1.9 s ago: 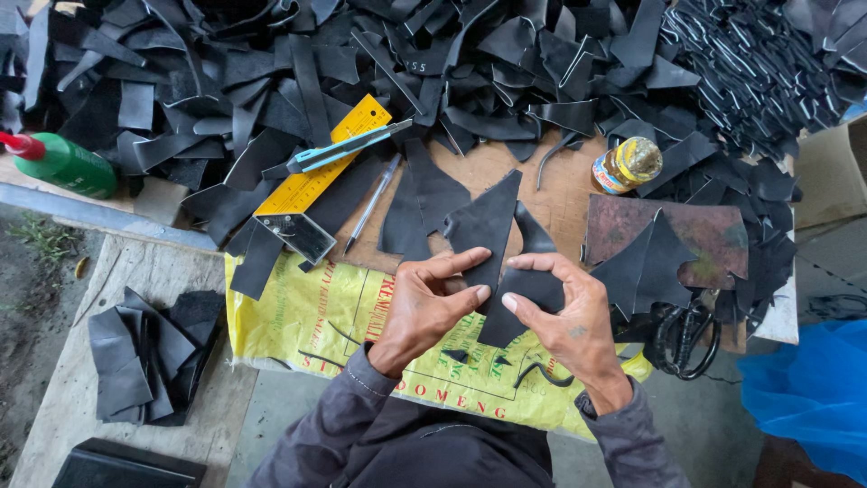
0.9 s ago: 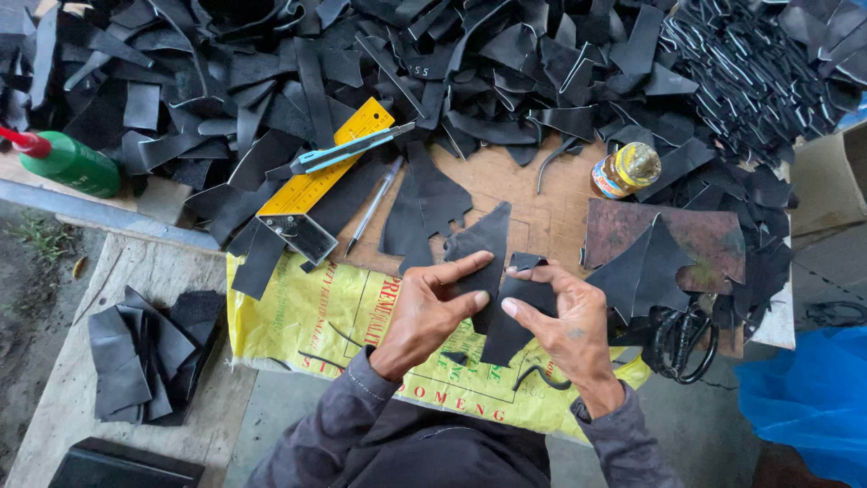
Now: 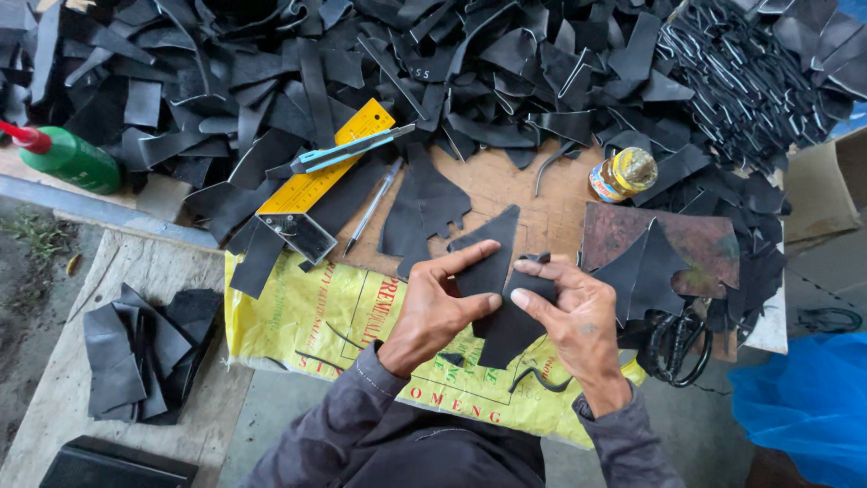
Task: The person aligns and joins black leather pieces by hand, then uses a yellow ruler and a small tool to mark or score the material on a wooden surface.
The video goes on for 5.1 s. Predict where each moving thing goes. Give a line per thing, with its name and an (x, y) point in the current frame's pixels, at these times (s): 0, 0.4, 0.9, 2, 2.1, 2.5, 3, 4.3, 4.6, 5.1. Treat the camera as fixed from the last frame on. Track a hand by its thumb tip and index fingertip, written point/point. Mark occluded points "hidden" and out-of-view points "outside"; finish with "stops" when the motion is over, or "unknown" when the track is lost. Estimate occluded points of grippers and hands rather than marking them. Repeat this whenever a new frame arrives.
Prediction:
black leather piece: (486, 260) (481, 266) (482, 268) (485, 267) (485, 268) (487, 292) (478, 304) (476, 315) stops
black leather piece: (515, 314) (514, 317) (513, 320) (513, 319) (513, 320) (523, 325) (514, 326) (512, 333) stops
left hand: (494, 301)/(497, 251) (490, 289)/(492, 248) (490, 290)/(490, 246) (493, 284)/(487, 249) (491, 283)/(487, 249) (493, 276)/(498, 243) (493, 290)/(502, 253) (490, 298)/(500, 256) (489, 292)/(495, 255) (493, 298)/(496, 258)

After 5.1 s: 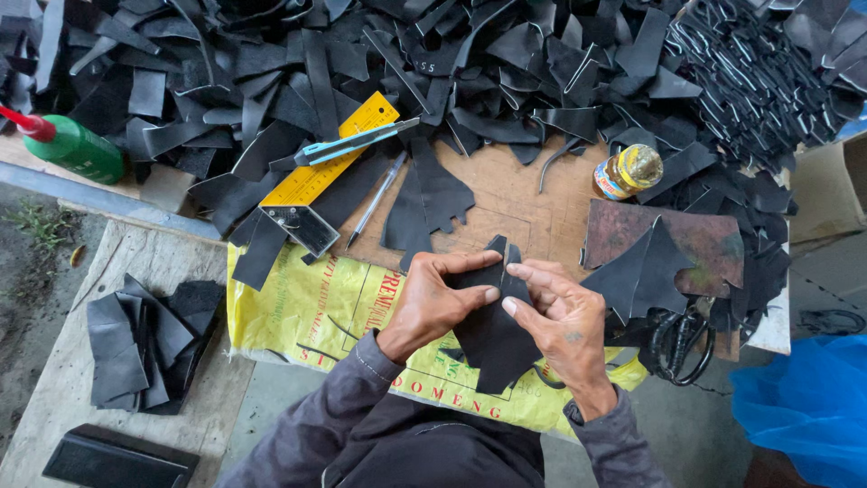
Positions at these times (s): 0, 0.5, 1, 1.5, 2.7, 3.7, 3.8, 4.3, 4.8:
black leather piece: (475, 314) (472, 315) (471, 317) (470, 323) (466, 336) stops
black leather piece: (511, 336) (508, 336) (506, 342) (502, 336) (505, 355) (500, 352) (503, 352) (501, 344) (500, 344)
left hand: (494, 295)/(498, 255) (491, 290)/(496, 251) (490, 291)/(496, 253) (492, 298)/(496, 260) (491, 296)/(495, 266) (490, 280)/(489, 270) (491, 277)/(488, 270) (492, 281)/(488, 274) (493, 287)/(491, 278)
right hand: (508, 305)/(511, 271) (506, 302)/(508, 271) (507, 304)/(508, 271) (512, 289)/(509, 278) (510, 292)/(514, 269) (513, 285)/(519, 274) (513, 283)/(528, 270) (516, 284)/(539, 270) (516, 288)/(537, 273)

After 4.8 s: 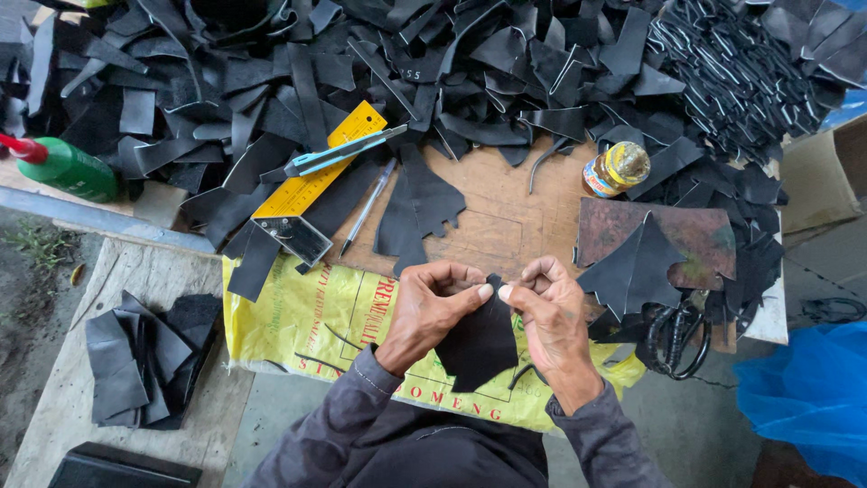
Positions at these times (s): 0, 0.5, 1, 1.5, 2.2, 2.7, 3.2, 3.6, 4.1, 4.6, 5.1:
black leather piece: (459, 339) (461, 328) (466, 342) (469, 336) (470, 331) (471, 328) (471, 331) (504, 235) (509, 232) (514, 227) (514, 227)
black leather piece: (494, 346) (499, 339) (502, 359) (508, 348) (500, 334) (509, 340) (502, 342) (528, 272) (527, 268) stops
left hand: (485, 289)/(483, 280) (480, 280)/(472, 263) (481, 293)/(479, 288) (486, 288)/(491, 289) (490, 284)/(493, 289) (487, 278)/(496, 286) (491, 281)/(494, 284) (487, 228)/(468, 206) (486, 273)/(485, 243) (434, 275)/(430, 262) (482, 305)/(464, 276)
right hand: (509, 290)/(529, 274) (515, 287)/(502, 273) (499, 296)/(494, 300) (516, 282)/(505, 275) (506, 288)/(504, 287) (518, 286)/(510, 280) (507, 284)/(504, 279) (542, 249)/(573, 208) (548, 270)/(552, 243) (600, 315)/(600, 299) (543, 315)/(555, 279)

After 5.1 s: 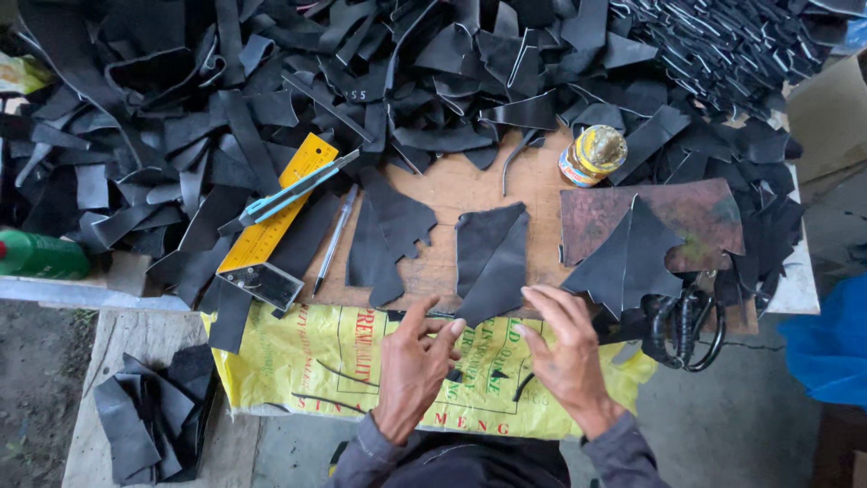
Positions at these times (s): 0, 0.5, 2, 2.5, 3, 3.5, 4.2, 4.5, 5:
black leather piece: (478, 240) (481, 243) hidden (466, 227) stops
black leather piece: (501, 277) (500, 281) hidden (474, 268) stops
pointed black leather panel with seam: (629, 259) (629, 259) (655, 269) (642, 254) (642, 254) (642, 254) (642, 254) (642, 254) hidden
stained reddish-brown sheet: (657, 220) (657, 220) (695, 122) (379, 215) (563, 288) (513, 201) (420, 105) stops
light blue utility knife: (293, 190) (293, 190) (293, 190) (293, 190) (301, 187) (275, 150) (375, 307) (350, 305) (211, 400)
left hand: (457, 328)/(439, 298) (449, 305)/(444, 291) (558, 181)/(567, 157) (349, 318)/(330, 261) (340, 214)/(333, 191) (277, 174)/(265, 147) (363, 299)/(360, 290) (323, 298)/(330, 293) (148, 393)/(169, 370)
right hand: (523, 329)/(528, 290) (516, 312)/(520, 289) (688, 289)/(722, 263) (549, 293)/(541, 278) (583, 309)/(584, 265) (566, 220)/(540, 189) (376, 338)/(365, 318) (351, 345)/(354, 326) (120, 285)/(119, 262)

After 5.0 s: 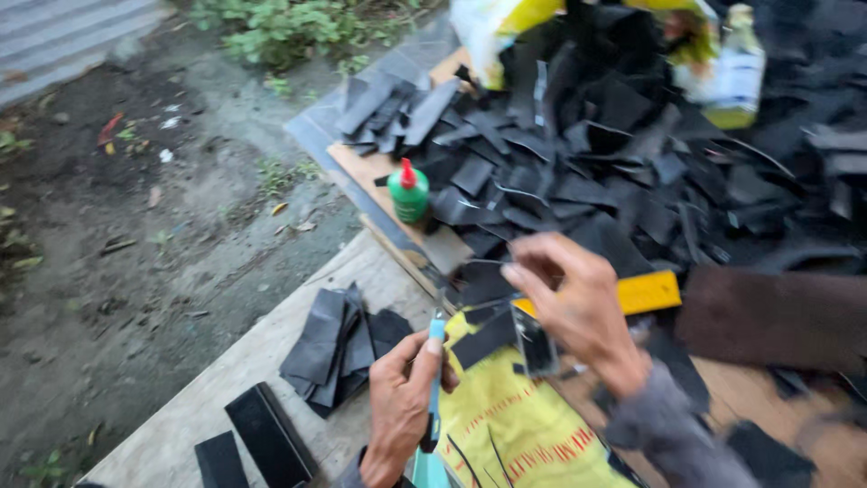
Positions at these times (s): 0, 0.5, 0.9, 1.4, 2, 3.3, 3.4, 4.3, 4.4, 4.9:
light blue utility knife: (435, 373) (387, 327) (380, 280) (369, 285) (375, 277) (392, 249) (381, 259) (398, 257) (408, 271) (407, 265)
green bottle with red nozzle: (409, 192) (409, 192) (492, 214) (494, 220) (440, 195) (396, 180) stops
left hand: (436, 343)/(449, 336) (403, 322)/(418, 320) (407, 299)/(406, 287) (414, 276)/(418, 267) (420, 274)/(421, 269) (409, 264)/(412, 258) (407, 266)/(416, 260) (407, 252)/(405, 269) (409, 262)/(404, 277) (410, 279)/(408, 276)
right hand: (512, 274)/(519, 257) (393, 212)/(401, 168) (476, 229)/(466, 185) (508, 229)/(471, 206) (438, 221)/(423, 173) (462, 261)/(461, 253) stops

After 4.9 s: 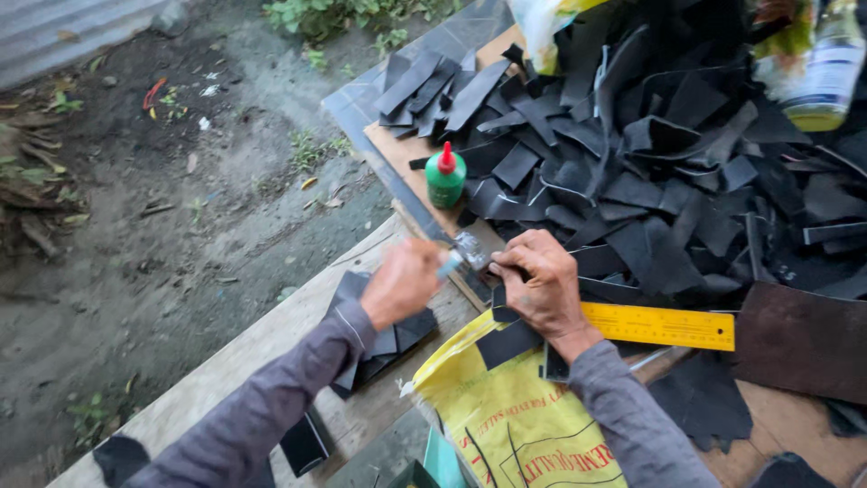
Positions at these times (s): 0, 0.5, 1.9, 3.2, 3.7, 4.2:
light blue utility knife: (444, 267) (443, 265) (437, 261) (424, 274) (438, 270) (395, 261)
left hand: (438, 277)/(436, 272) (440, 260)/(440, 268) (437, 253)/(438, 264) (440, 265)/(442, 254) (431, 253)/(436, 254) (404, 253)/(399, 267)

